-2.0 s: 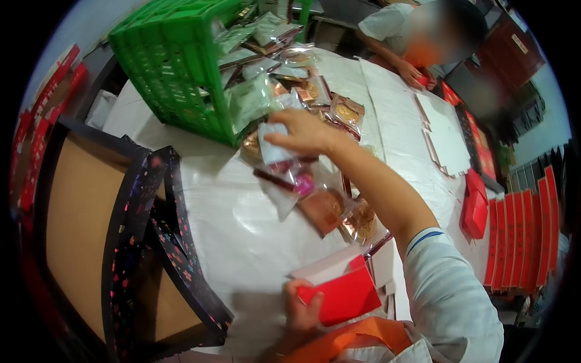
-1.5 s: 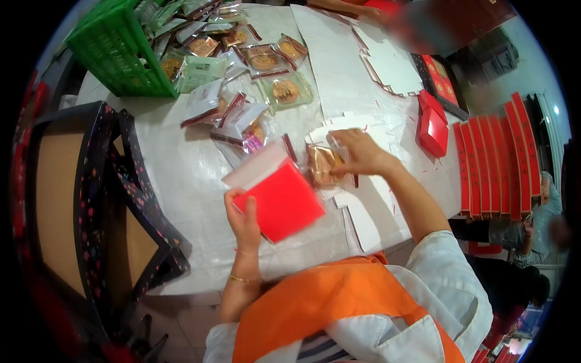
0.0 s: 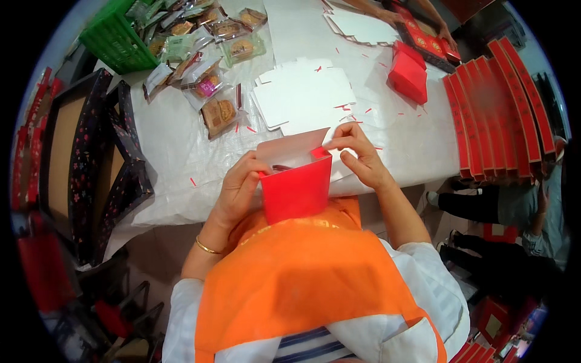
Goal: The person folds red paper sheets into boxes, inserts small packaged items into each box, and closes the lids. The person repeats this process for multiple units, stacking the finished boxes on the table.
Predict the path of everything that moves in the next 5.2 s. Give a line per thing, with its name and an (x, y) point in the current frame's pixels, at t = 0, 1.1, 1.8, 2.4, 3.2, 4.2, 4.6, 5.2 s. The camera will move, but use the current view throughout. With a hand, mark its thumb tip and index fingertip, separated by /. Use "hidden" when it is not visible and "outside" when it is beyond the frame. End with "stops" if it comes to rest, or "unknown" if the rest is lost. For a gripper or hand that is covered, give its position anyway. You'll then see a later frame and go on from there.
red paper box: (295, 183) (290, 188) (290, 192) (294, 192) (396, 135) (412, 65) (421, 57) (421, 57)
left hand: (259, 173)/(267, 177) (250, 168)/(256, 160) (253, 170)/(264, 167) (267, 176)/(272, 167) (308, 130)/(302, 110) (300, 131)/(305, 125) (274, 141)/(273, 130) (306, 182)/(304, 141)
right hand: (336, 156)/(326, 152) (321, 168)/(307, 159) (325, 168)/(311, 160) (315, 180)/(312, 167) (406, 137)/(411, 131) (421, 67)/(426, 65) (394, 81)/(391, 64) (351, 150)/(350, 134)

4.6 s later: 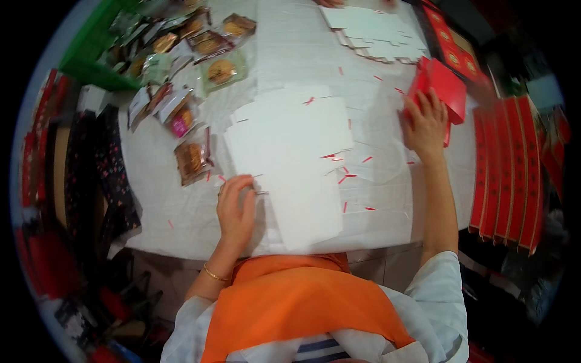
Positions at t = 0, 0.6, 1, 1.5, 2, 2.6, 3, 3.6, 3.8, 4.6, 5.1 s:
bunch of flat white-backed box blanks: (292, 159) (294, 159) (281, 157) (281, 162) (273, 164) (275, 155) (272, 155) (273, 150) (270, 157) (263, 157) (265, 156)
left hand: (248, 194)/(247, 181) (282, 235)/(282, 194) (264, 228)/(266, 192) (273, 246)/(276, 212) (267, 239)/(272, 235) (270, 227)/(260, 201) (268, 230)/(260, 201) (266, 226)/(261, 205) (260, 224)/(262, 217) (262, 229)/(260, 221) (251, 199)/(254, 186)
right hand: (410, 114)/(408, 93) (340, 202)/(341, 184) (319, 205)/(318, 189) (319, 218)/(323, 204) (301, 238)/(296, 223) (293, 231)/(288, 217) (285, 233)/(283, 210) (292, 223)/(285, 211) (291, 224)/(284, 220) (308, 218)/(293, 203) (299, 195)/(305, 184)

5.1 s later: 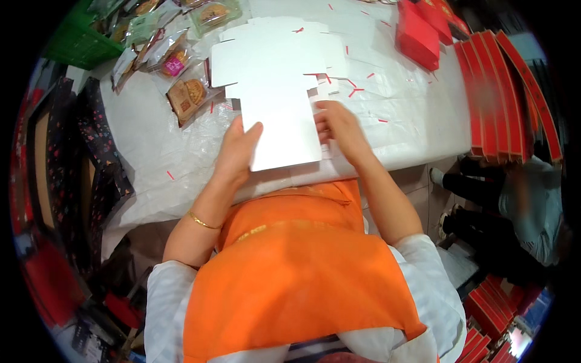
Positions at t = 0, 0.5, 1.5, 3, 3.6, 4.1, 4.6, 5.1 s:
bunch of flat white-backed box blanks: (271, 82) (274, 87) (282, 77) (284, 68) (282, 68) (282, 79) (275, 80) (270, 79)
left hand: (262, 123)/(262, 113) (275, 125)/(268, 118) (266, 156)/(279, 143) (286, 146)/(288, 123) (298, 144)/(296, 121) (284, 160)/(290, 151) (284, 161)/(283, 154) (287, 155)/(280, 155)
right hand: (312, 115)/(314, 108) (314, 129)/(322, 105) (320, 150)/(312, 142) (319, 140)/(324, 124) (318, 138)/(321, 116) (306, 159)/(309, 152) (316, 157)/(311, 149) (309, 146)/(313, 139)

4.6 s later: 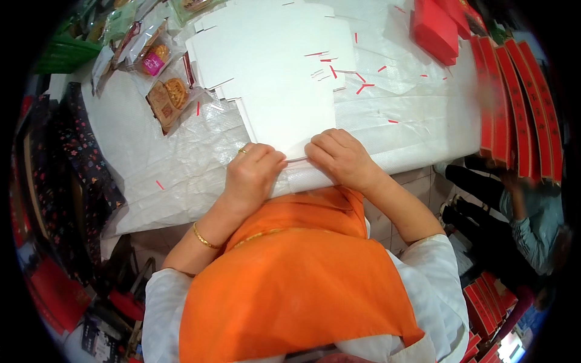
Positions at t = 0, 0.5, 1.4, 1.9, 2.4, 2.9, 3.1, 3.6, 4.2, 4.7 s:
bunch of flat white-backed box blanks: (270, 73) (265, 70) (266, 70) (270, 75) (294, 85) (292, 102) (294, 101) (293, 110) (289, 119) (293, 102)
left hand: (282, 164)/(280, 157) (285, 159)/(277, 159) (287, 153)/(274, 148) (253, 129)/(262, 111) (272, 128)/(284, 116) (250, 139)/(265, 118) (251, 144)/(270, 125) (248, 154)/(243, 114) (254, 168)/(265, 154) (267, 155)/(280, 143)
right hand: (317, 160)/(312, 152) (309, 148)/(314, 141) (307, 147)/(314, 134) (348, 155)/(346, 152) (367, 140)/(362, 131) (317, 148)/(317, 141) (318, 144)/(315, 131) (328, 142)/(317, 124) (320, 161)/(309, 155) (318, 153)/(310, 146)

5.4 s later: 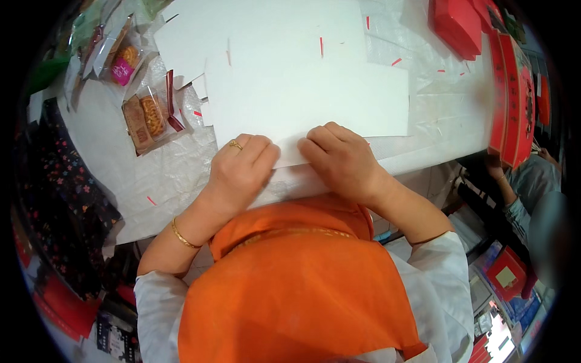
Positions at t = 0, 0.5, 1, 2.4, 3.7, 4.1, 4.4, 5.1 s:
bunch of flat white-backed box blanks: (290, 100) (289, 104) (286, 115) (296, 88) (300, 85) (301, 84) (303, 87) (300, 93)
left hand: (266, 162)/(270, 155) (259, 171)/(267, 159) (259, 176)/(266, 154) (271, 136)/(265, 119) (281, 130)/(273, 122) (283, 131)/(274, 121) (286, 130)/(277, 120) (265, 134)/(263, 130)
right hand: (311, 162)/(312, 156) (317, 171)/(306, 155) (315, 171)/(305, 151) (311, 141)/(306, 116) (330, 133)/(335, 125) (331, 125)/(338, 115) (311, 137)/(318, 124) (312, 132)/(315, 129)

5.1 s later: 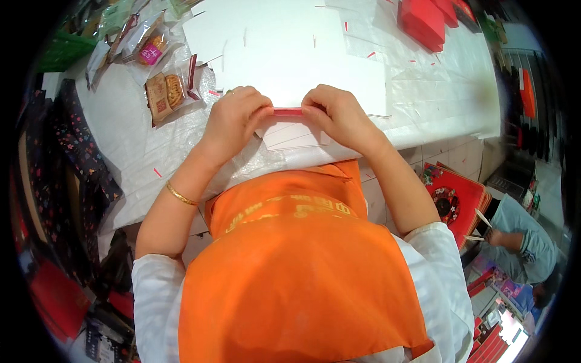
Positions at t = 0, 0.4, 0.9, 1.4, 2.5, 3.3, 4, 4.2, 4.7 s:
bunch of flat white-backed box blanks: (295, 78) (295, 87) (293, 76) (302, 83) (303, 84) (308, 76) (322, 76) (319, 74) (322, 69)
left hand: (267, 111)/(265, 107) (265, 127)/(261, 126) (269, 132)/(258, 125) (247, 136)/(257, 121) (257, 124)/(249, 119) (260, 128)/(264, 114) (273, 132)/(283, 125) (279, 136)/(288, 129) (290, 131)/(299, 121)
right hand: (306, 110)/(308, 109) (305, 124)/(310, 125) (279, 131)/(279, 123) (301, 138)/(303, 133) (278, 128)/(284, 126) (279, 121)/(280, 118) (343, 137)/(334, 131) (345, 135)/(336, 125) (307, 134)/(309, 123)

